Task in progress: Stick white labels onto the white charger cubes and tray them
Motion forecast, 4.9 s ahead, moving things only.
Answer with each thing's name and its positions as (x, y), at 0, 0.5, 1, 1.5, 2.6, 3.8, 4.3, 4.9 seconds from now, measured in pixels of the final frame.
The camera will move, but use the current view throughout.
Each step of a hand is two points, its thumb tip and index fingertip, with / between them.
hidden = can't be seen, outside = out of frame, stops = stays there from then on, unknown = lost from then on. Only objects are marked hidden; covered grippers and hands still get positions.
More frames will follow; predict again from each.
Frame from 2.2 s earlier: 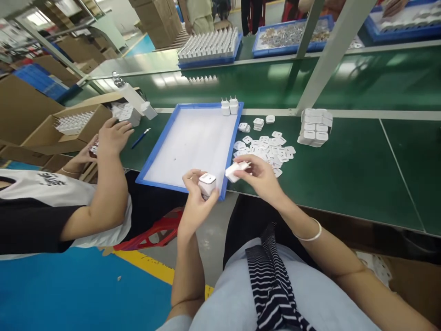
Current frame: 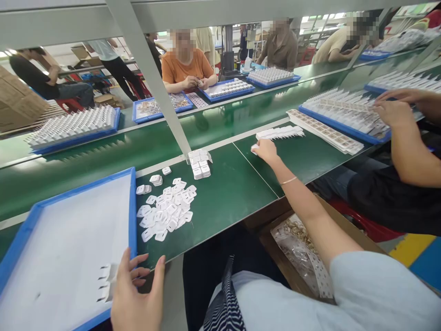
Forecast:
white charger cube: (255, 149) (248, 141) (222, 208) (190, 251) (160, 266) (181, 265) (184, 277) (190, 280)
white charger cube: hidden hidden (231, 196) (201, 234) (173, 246) (197, 245) (196, 252) (202, 256)
white printed label: hidden hidden hidden hidden (205, 194) (189, 227) (204, 240) (197, 259)
white printed label: hidden hidden hidden hidden hidden (184, 232) (189, 236) (194, 238)
left hand: (163, 257)/(126, 247) (177, 256)/(140, 243) (223, 237)/(211, 214) (213, 243)/(199, 221) (187, 248)/(166, 237) (205, 255)/(195, 238) (204, 259)/(191, 243) (207, 263)/(197, 247)
right hand: (255, 150)/(258, 147) (248, 144)/(252, 138) (225, 209)/(233, 189) (203, 260)/(209, 242) (203, 195)/(203, 192) (187, 229)/(195, 222) (203, 242)/(206, 233) (199, 260)/(197, 252)

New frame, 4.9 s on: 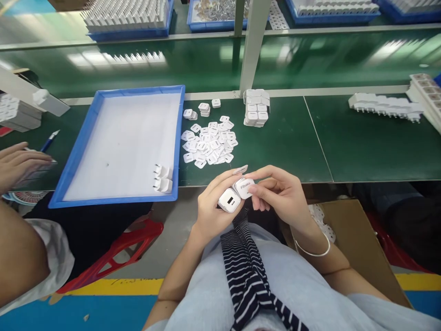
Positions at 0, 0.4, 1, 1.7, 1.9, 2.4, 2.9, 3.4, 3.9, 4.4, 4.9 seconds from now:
white printed label: (242, 170) (242, 171) (243, 171) (245, 176) (239, 176) (249, 165) (229, 197) (230, 197) stops
left hand: (245, 196)/(247, 178) (243, 196)/(247, 178) (243, 197)/(245, 180) (243, 201)/(246, 184) (245, 205)/(241, 184) (245, 204)/(244, 182) (247, 202)/(245, 183) (244, 198)/(246, 183) stops
right hand: (248, 189)/(245, 183) (245, 188)/(244, 182) (243, 190)/(249, 175) (241, 193)/(257, 182) (241, 193)/(249, 177) (254, 171)/(250, 165) (236, 199)/(228, 196) (235, 199)/(228, 195) (237, 201)/(229, 196) (236, 201)/(247, 186) (234, 199)/(246, 186)

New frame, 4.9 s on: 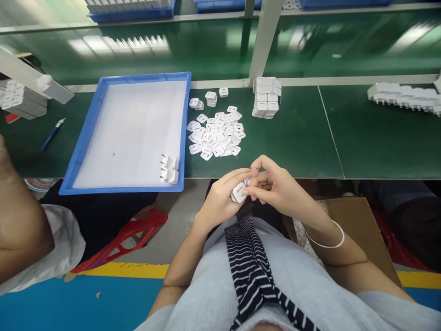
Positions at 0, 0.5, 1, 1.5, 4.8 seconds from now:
white charger cube: (239, 192) (237, 192) (223, 192) (167, 204) (149, 179)
white charger cube: (249, 183) (251, 182) (241, 184) (209, 173) (168, 152)
white printed label: hidden (251, 181) (240, 184) (205, 178) hidden
white printed label: (240, 191) (237, 192) (223, 192) (169, 203) hidden
left hand: (250, 191)/(258, 177) (249, 190)/(256, 176) (245, 195)/(245, 174) (199, 195)/(172, 170) (226, 177)/(229, 169)
right hand: (242, 191)/(254, 179) (240, 183)/(255, 164) (244, 168)/(242, 165) (206, 163)/(204, 161) (333, 100)/(360, 91)

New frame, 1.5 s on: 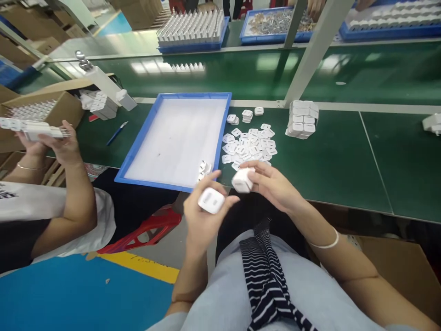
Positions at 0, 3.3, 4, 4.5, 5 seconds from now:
white charger cube: (211, 200) (189, 176) stops
white charger cube: (243, 180) (206, 156) stops
pair of white charger cubes: hidden (408, 119) (236, 171) (239, 167) (240, 168)
left hand: (236, 198)/(217, 172) (258, 186)/(261, 180) (248, 172)/(240, 164) (249, 170)/(244, 158) (251, 172)/(247, 159)
right hand: (246, 170)/(241, 168) (382, 124)/(418, 117) (256, 168)/(255, 162) (251, 159)/(257, 153) (251, 160)/(260, 154)

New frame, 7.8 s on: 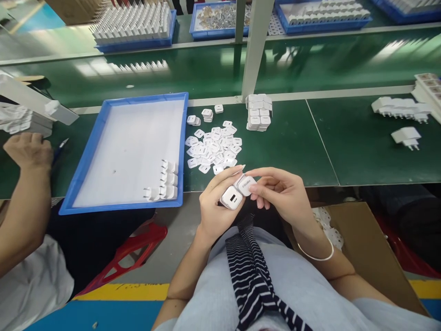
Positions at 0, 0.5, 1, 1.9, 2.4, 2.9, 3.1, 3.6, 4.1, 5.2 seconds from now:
white printed label: (239, 169) (240, 171) (240, 170) (242, 174) (268, 168) (232, 197) stops
left hand: (246, 192)/(246, 175) (246, 194)/(247, 179) (247, 192)/(247, 177) (250, 207)/(245, 182) (251, 197)/(244, 174) (250, 196)/(247, 177) (249, 195)/(247, 179) (247, 193)/(247, 178) (244, 190)/(246, 176) (244, 189)/(245, 174)
right hand: (247, 188)/(245, 177) (246, 190)/(250, 170) (245, 190)/(252, 172) (248, 177)/(249, 178) (274, 172)/(270, 163) (242, 196)/(235, 194) (241, 196)/(235, 194) (242, 196)/(230, 190) (242, 192)/(227, 187) (237, 193)/(245, 181)

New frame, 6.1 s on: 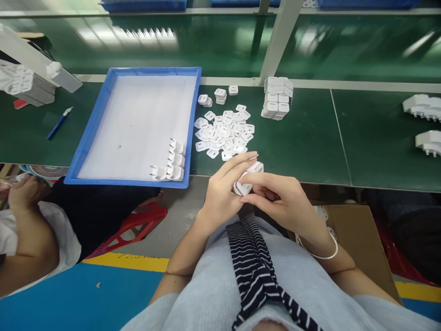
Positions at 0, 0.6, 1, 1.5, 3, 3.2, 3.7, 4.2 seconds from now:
pair of white charger cubes: (248, 178) (248, 180) (247, 180) (249, 185) (252, 187) (252, 188) (247, 188) (253, 189)
white printed label: (256, 169) (256, 171) (255, 172) (259, 183) (261, 182) (263, 182) (257, 183) (262, 183)
white printed label: (243, 185) (243, 185) (240, 183) (241, 188) (244, 192) (243, 192) (237, 192) (243, 194)
left hand: (259, 182)/(262, 162) (259, 183)/(261, 164) (261, 186)/(261, 164) (268, 195)/(268, 168) (262, 190)/(267, 171) (265, 192)/(267, 172) (262, 192)/(261, 173) (258, 189)/(264, 172)
right hand: (244, 195)/(236, 185) (245, 195)/(239, 189) (247, 200)/(251, 178) (244, 194)/(240, 180) (245, 193)/(251, 160) (250, 191)/(250, 164) (251, 187)/(248, 165) (245, 191)/(249, 164)

